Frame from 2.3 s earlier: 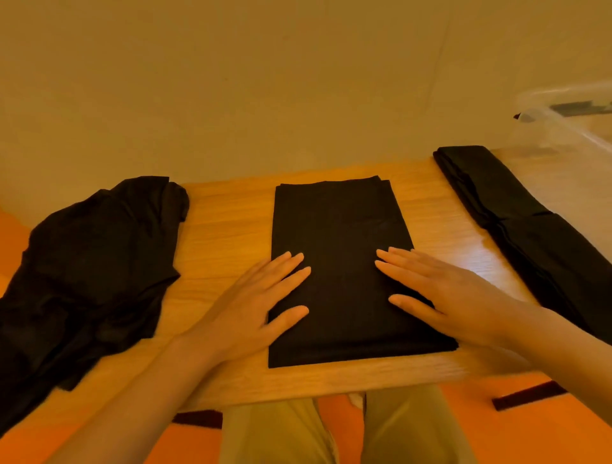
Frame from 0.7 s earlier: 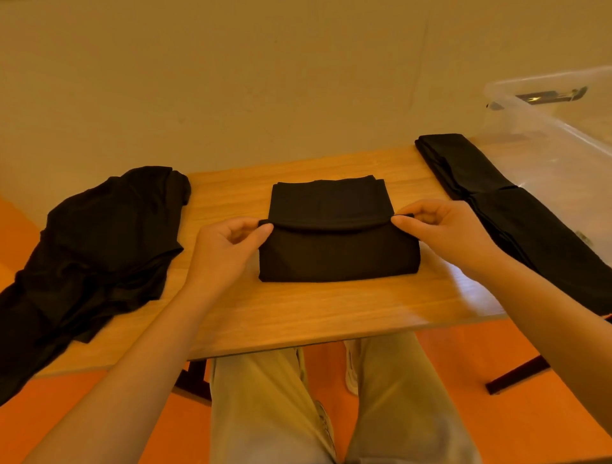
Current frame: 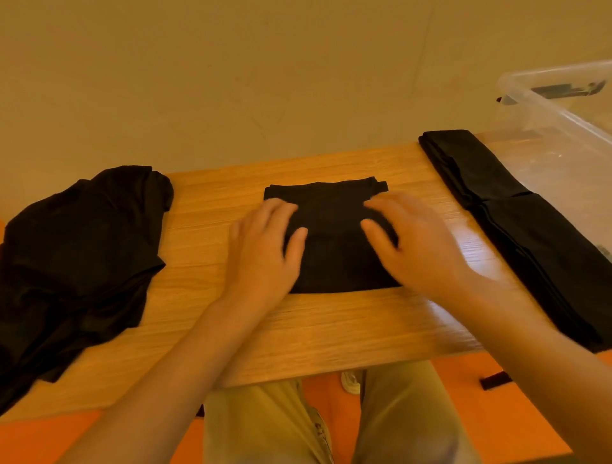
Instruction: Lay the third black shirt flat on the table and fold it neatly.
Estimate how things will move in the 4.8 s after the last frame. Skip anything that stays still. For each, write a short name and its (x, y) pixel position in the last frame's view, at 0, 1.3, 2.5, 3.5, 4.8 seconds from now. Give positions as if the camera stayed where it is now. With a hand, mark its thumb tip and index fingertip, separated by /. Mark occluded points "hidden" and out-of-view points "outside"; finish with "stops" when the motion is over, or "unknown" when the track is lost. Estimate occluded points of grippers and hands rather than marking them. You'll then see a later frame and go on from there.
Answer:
folded black shirt: (333, 237) (334, 237) (334, 255) (341, 263) (415, 219)
left hand: (301, 225)/(292, 199) (287, 193)/(283, 180) (275, 284)/(283, 276) (338, 267)/(329, 223) (348, 184)/(349, 174)
right hand: (365, 220)/(367, 195) (366, 187)/(364, 174) (411, 259)/(397, 253) (364, 270)/(360, 224) (478, 232)/(495, 218)

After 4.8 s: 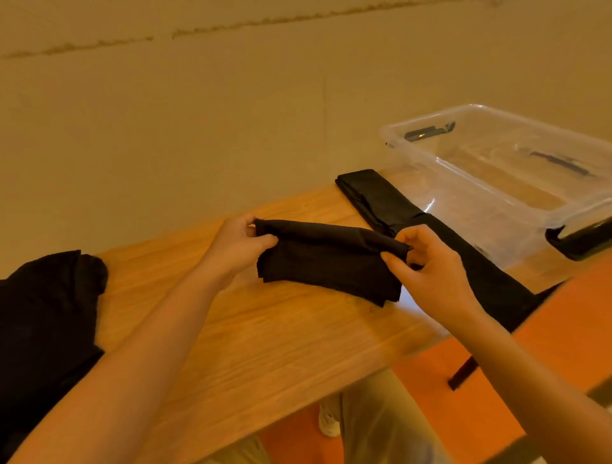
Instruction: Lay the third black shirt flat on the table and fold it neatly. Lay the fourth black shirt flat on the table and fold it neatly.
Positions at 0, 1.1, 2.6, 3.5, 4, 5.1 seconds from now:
folded black shirt: (330, 256) (470, 263) (437, 262) hidden hidden hidden
black sleeveless shirt: (40, 311) (40, 311) (40, 311) (40, 311) (6, 346) (19, 356)
left hand: (276, 235)/(275, 226) (448, 218)/(447, 204) (252, 319)/(234, 295) outside outside outside
right hand: (384, 256)/(391, 243) (512, 279)/(533, 265) (283, 317)/(269, 283) (9, 416)/outside (37, 405)/(33, 379) (90, 332)/(73, 322)

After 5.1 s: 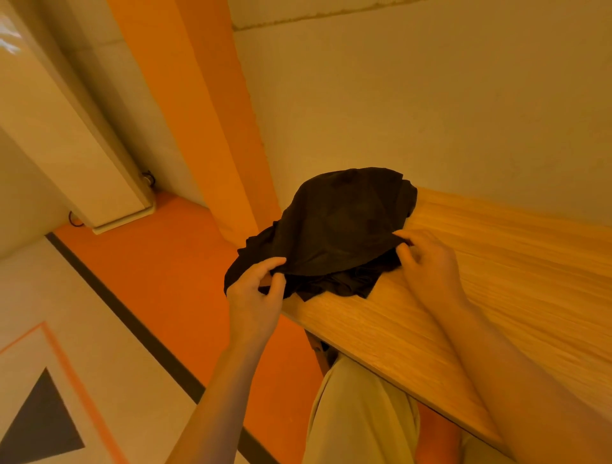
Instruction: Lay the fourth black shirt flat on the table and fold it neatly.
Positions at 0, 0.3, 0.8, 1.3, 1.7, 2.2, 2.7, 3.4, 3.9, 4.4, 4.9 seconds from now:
black sleeveless shirt: (339, 225) (344, 218) (344, 217) (346, 212) (346, 214) (346, 211) (347, 217) (353, 214) (397, 221) (463, 165) (556, 91)
left hand: (278, 270)/(285, 255) (342, 273)/(333, 248) (342, 266)/(345, 256) (375, 271)/(351, 240) (331, 266)/(334, 258) (371, 269)/(357, 249) (322, 257)/(327, 247) (324, 240)/(336, 217) (414, 171)/(420, 170) (565, 3)/(556, 8) outside
right hand: (400, 243)/(394, 228) (391, 241)/(379, 228) (364, 264)/(355, 255) (375, 254)/(364, 242) (377, 252)/(370, 242) (369, 253)/(361, 241) (398, 243)/(389, 223) (399, 223)/(391, 210) (467, 160)/(452, 155) outside outside

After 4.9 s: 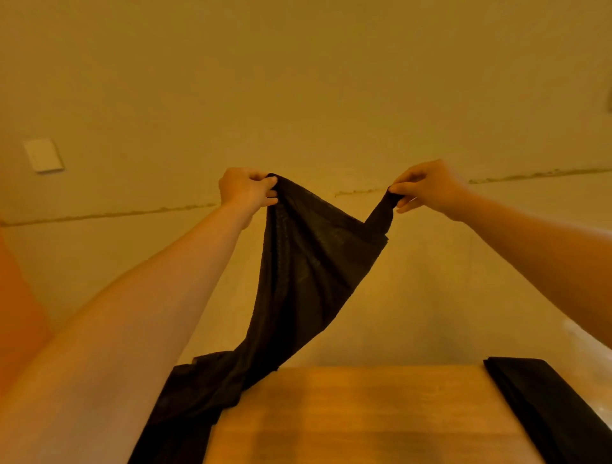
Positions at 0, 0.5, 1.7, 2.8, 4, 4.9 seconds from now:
black sleeveless shirt: (301, 273) (360, 264) outside outside (364, 442) outside
left hand: (274, 179)/(270, 178) (238, 174)/(234, 175) outside outside outside/(290, 412) outside/(299, 460)
right hand: (392, 189)/(393, 190) (469, 156)/(468, 158) outside outside outside/(430, 414) outside

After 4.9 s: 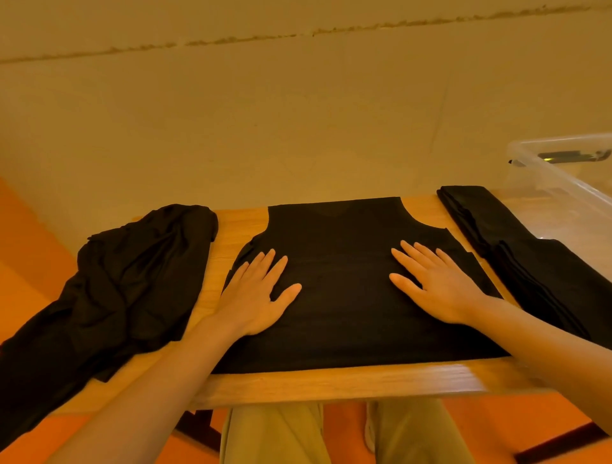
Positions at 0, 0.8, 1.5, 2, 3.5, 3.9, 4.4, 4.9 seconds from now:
black sleeveless shirt: (344, 287) (346, 311) (349, 317) (354, 318) (356, 322) (361, 300) (342, 255) (343, 260)
left hand: (298, 283)/(286, 252) (275, 304)/(251, 263) (255, 309)/(254, 281) (236, 317)/(238, 304) (233, 309)/(239, 300) (216, 223)/(216, 219) (249, 180)/(247, 181) (297, 218)/(289, 203)
right hand: (391, 273)/(392, 245) (408, 289)/(408, 256) (426, 295)/(423, 263) (460, 296)/(446, 282) (478, 299)/(464, 282) (494, 202)/(486, 199) (425, 166)/(422, 168) (381, 214)/(378, 199)

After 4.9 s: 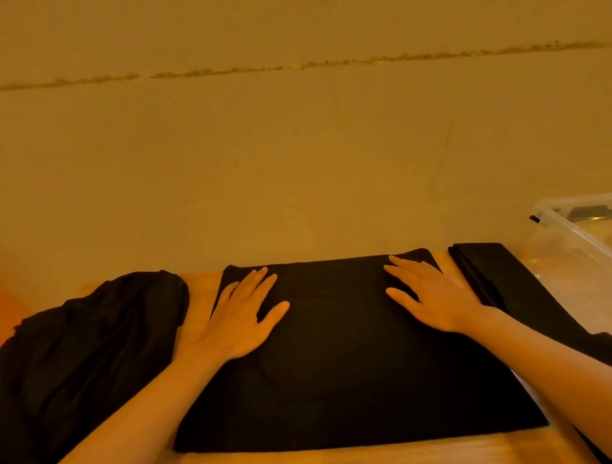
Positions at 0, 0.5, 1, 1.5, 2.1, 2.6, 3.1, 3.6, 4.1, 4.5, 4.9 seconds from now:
black sleeveless shirt: (344, 349) (358, 424) (353, 403) (351, 376) (357, 410) (361, 426) outside outside outside outside (353, 383)
left hand: (287, 302)/(276, 269) (283, 403)/(268, 332) (309, 340)/(285, 297) (303, 325)/(285, 289) (287, 430)/(263, 353) outside/(256, 404) outside outside outside outside (166, 343)/(178, 331)
right hand: (388, 289)/(383, 262) (419, 369)/(406, 320) (392, 322)/(394, 288) (391, 328)/(389, 291) (432, 425)/(424, 355) outside/(440, 406) outside outside outside outside/(604, 438) (510, 312)/(504, 313)

